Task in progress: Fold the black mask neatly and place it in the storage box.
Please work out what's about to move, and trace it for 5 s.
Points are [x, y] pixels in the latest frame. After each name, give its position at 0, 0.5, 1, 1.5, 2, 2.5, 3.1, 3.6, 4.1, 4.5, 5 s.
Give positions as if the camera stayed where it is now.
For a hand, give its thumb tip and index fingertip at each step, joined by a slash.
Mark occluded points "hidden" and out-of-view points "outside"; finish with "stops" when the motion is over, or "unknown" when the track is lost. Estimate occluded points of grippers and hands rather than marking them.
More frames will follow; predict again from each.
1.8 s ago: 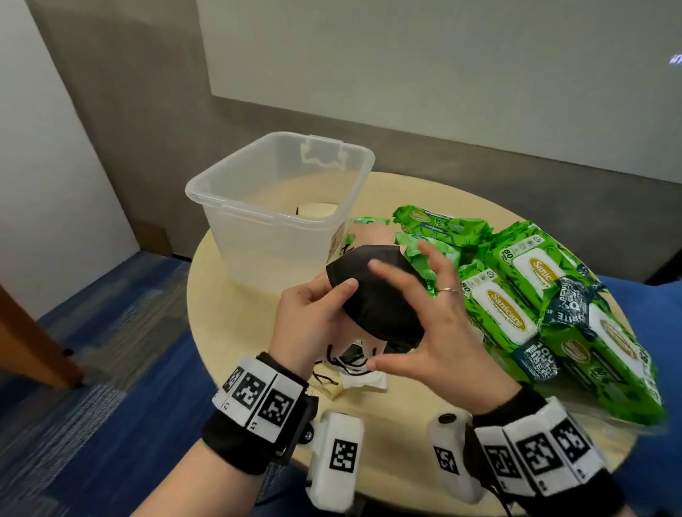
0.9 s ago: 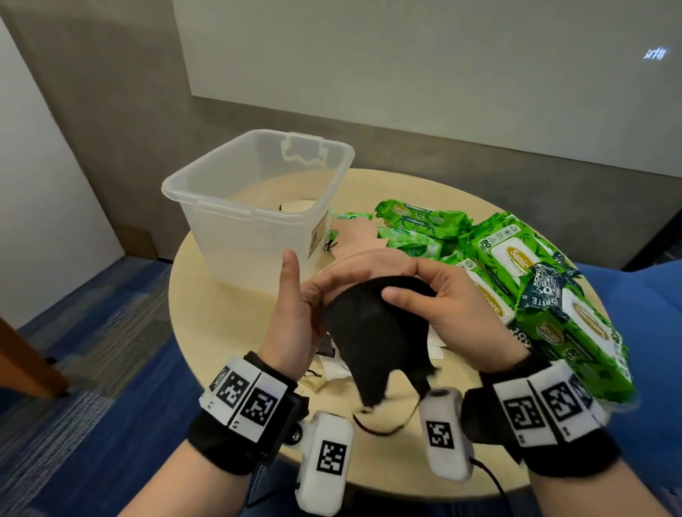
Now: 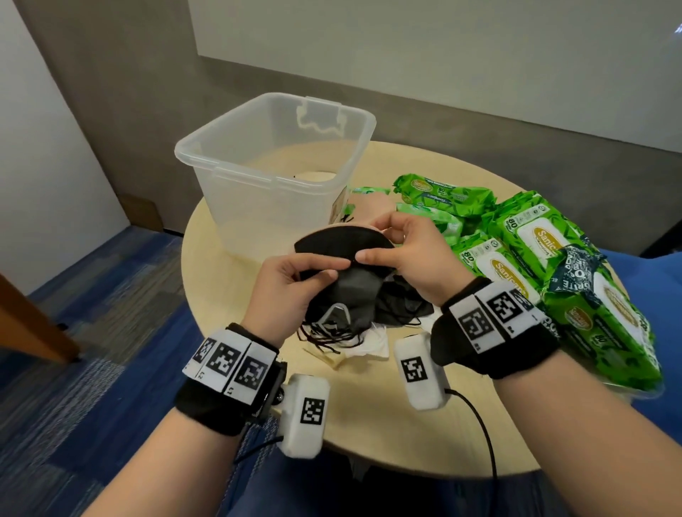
stack of face masks: [343, 275] [288, 269] [279, 266] [330, 279] [335, 285] [337, 272] [344, 270] [320, 264] [313, 243] [320, 250] [335, 271]
black face mask: [343, 275] [290, 266] [281, 264] hidden hidden hidden hidden hidden hidden hidden hidden
beige face mask: [330, 355] [330, 355] [347, 295] [369, 254] [365, 252] [373, 270] [395, 216] [403, 220] [455, 235] [412, 239] [425, 254]
white face mask: [371, 343] [371, 343] [377, 278] [409, 282] [403, 292] [405, 293] [394, 285] [347, 255] [356, 240] [357, 242] [366, 263]
black face mask: hidden [339, 304] [319, 302] [369, 314] [365, 319] [367, 321] [368, 322] [347, 296] [342, 290] [348, 288] [353, 306]
left hand: [335, 273]/[352, 263] [276, 266]/[283, 246] [265, 265]/[276, 247] [330, 240]/[362, 265] [367, 284]/[347, 252] [366, 289]/[350, 241] [368, 288]/[370, 267] [333, 266]/[342, 253] [340, 265]/[337, 238] [343, 262]/[339, 236] [359, 292]/[355, 248]
right hand: [355, 258]/[367, 236] [349, 368]/[337, 315] [353, 288]/[343, 288] [378, 263]/[363, 250] [371, 250]/[383, 196] [373, 250]/[387, 243] [421, 209]/[436, 208] [421, 208]/[418, 189] [456, 231]/[467, 217] [399, 262]/[381, 217] [403, 262]/[394, 247]

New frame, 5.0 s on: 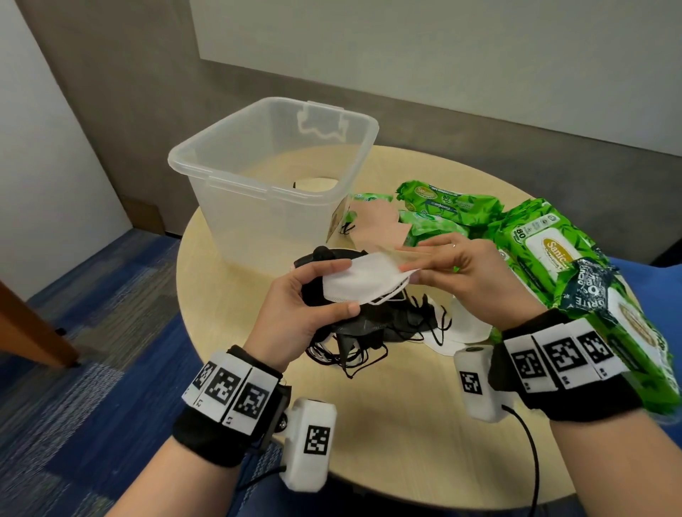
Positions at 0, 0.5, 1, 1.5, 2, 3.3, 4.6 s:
stack of face masks: [332, 288] [324, 285] [326, 255] [323, 256] [330, 253] [340, 264] [345, 289]
beige face mask: [428, 273] [442, 290] [448, 301] [463, 300] [441, 298] [384, 308] [391, 326]
white face mask: [365, 279] [384, 269] [402, 279] [392, 294] [380, 288] [351, 291] hidden
black face mask: [352, 325] [327, 272] [335, 246] [331, 245] [344, 240] [345, 253] [356, 257]
left hand: [358, 310]/[354, 263] [344, 303]/[341, 283] [371, 271]/[350, 255] [328, 254]/[347, 254] [351, 275]/[350, 253] [355, 285]/[363, 269] [372, 303]/[388, 297]
right hand: [405, 278]/[396, 262] [432, 252]/[421, 254] [418, 256]/[422, 264] [437, 270]/[436, 268] [421, 253]/[423, 258] [379, 281]/[398, 265] [364, 257]/[366, 258]

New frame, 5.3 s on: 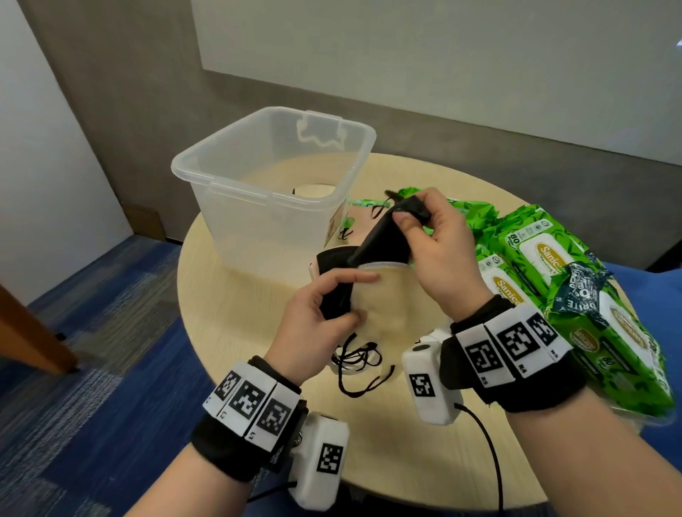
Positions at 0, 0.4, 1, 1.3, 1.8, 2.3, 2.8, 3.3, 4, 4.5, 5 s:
stack of face masks: [346, 288] [351, 285] [351, 289] [345, 289] [339, 284] [347, 283] [308, 266] [326, 267] [324, 276] [339, 285] [332, 281]
beige face mask: [389, 309] [402, 314] [397, 321] [389, 319] [376, 308] [390, 315] [343, 286] [337, 294] [332, 316] [349, 333] [348, 332]
black face mask: [386, 237] [444, 222] [426, 244] [412, 252] [389, 236] [413, 239] [447, 241] [383, 280] [375, 291] [394, 293] [387, 288]
left hand: [363, 313]/[380, 281] [363, 312]/[379, 307] [355, 315]/[373, 295] [352, 312]/[375, 292] [360, 293]/[366, 284] [362, 292]/[364, 297] [314, 263]/[316, 268] [334, 265]/[347, 270] [335, 277]/[339, 273] [351, 290]/[357, 286] [345, 282]/[352, 280]
right hand: [394, 210]/[396, 212] [481, 183]/[489, 179] [455, 212]/[471, 168] [444, 228]/[419, 222] [374, 291]/[380, 218] [426, 224]/[415, 233] [473, 210]/[464, 211] [401, 249]/[411, 239] [412, 268]/[420, 233] [406, 254]/[404, 250] [394, 276]/[388, 263]

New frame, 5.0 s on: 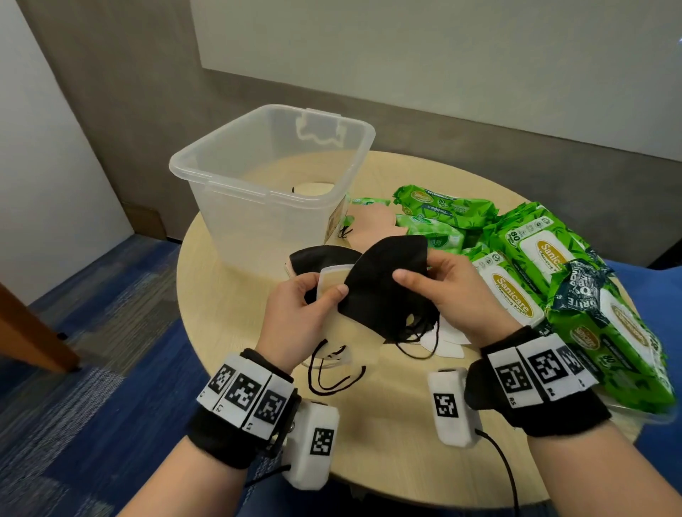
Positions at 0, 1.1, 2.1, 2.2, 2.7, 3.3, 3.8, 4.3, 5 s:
stack of face masks: [330, 279] [328, 263] [343, 272] [344, 274] [378, 302] [387, 306] [334, 283] [325, 281] [306, 278]
black face mask: [386, 286] [362, 285] [368, 309] [374, 312] [383, 302] [389, 306] [334, 281] [325, 279] [306, 276]
bunch of black face masks: [408, 319] [408, 319] [408, 319] [408, 319] [408, 319] [408, 319] [408, 319] [383, 308] [395, 299]
left hand: [343, 281]/[351, 278] [337, 274]/[340, 265] [351, 277]/[354, 279] [349, 268]/[360, 277] [379, 293]/[394, 310] [389, 312]/[409, 302] [332, 289]/[342, 274] [325, 291]/[334, 276] [303, 286]/[314, 268]
right hand: [393, 274]/[386, 261] [375, 275]/[371, 260] [375, 287]/[377, 287] [382, 291]/[383, 287] [381, 277]/[391, 273] [389, 268]/[395, 252] [415, 300]/[422, 278] [369, 341]/[392, 287] [399, 285]/[394, 283]

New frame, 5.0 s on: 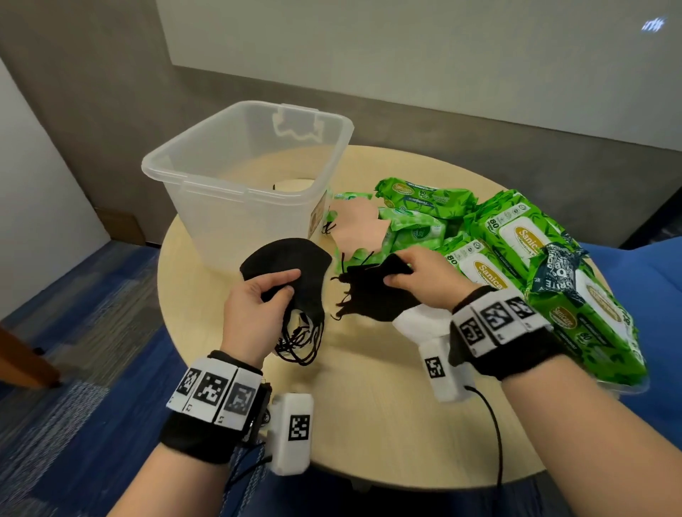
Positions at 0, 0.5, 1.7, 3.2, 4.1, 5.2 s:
stack of face masks: [291, 275] [355, 289] [343, 282] [328, 269] [350, 277] [343, 271]
bunch of black face masks: [378, 290] [391, 322] [371, 299] [391, 329] [378, 299] [371, 304]
left hand: [289, 283]/[299, 265] [379, 287]/[385, 291] [332, 269]/[354, 261] [328, 279]/[331, 246] [366, 300]/[371, 262] [350, 278]/[352, 256]
right hand: [384, 277]/[379, 276] [376, 297]/[371, 287] [394, 289]/[393, 282] [400, 315]/[345, 246] [372, 289]/[368, 254] [407, 295]/[404, 292]

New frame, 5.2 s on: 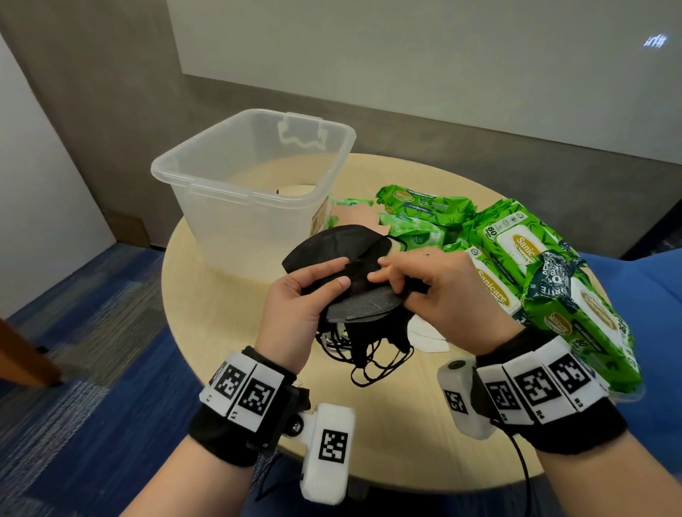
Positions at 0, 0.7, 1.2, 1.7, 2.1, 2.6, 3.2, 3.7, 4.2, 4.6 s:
stack of face masks: [341, 272] [320, 267] [353, 282] [349, 281] [338, 281] [372, 299] [379, 306] [380, 307] [379, 307] [381, 301]
bunch of black face masks: [368, 304] [417, 313] [397, 293] [392, 298] [398, 298] [394, 304] [393, 315] [393, 318] [396, 311] [392, 307]
left hand: [348, 280]/[350, 258] [320, 272]/[331, 257] [371, 275]/[359, 302] [361, 280]/[354, 302] [311, 245]/[375, 264] [374, 289]/[388, 292] [384, 300]/[373, 230] [388, 306]/[369, 250] [382, 300]/[377, 264] [375, 293]/[356, 238]
right hand: [403, 296]/[399, 293] [422, 290]/[421, 279] [387, 276]/[391, 231] [409, 289]/[387, 276] [400, 266]/[393, 250] [383, 274]/[380, 253] [380, 280]/[362, 256] [390, 284]/[385, 277] [395, 275]/[389, 261] [386, 269]/[380, 246]

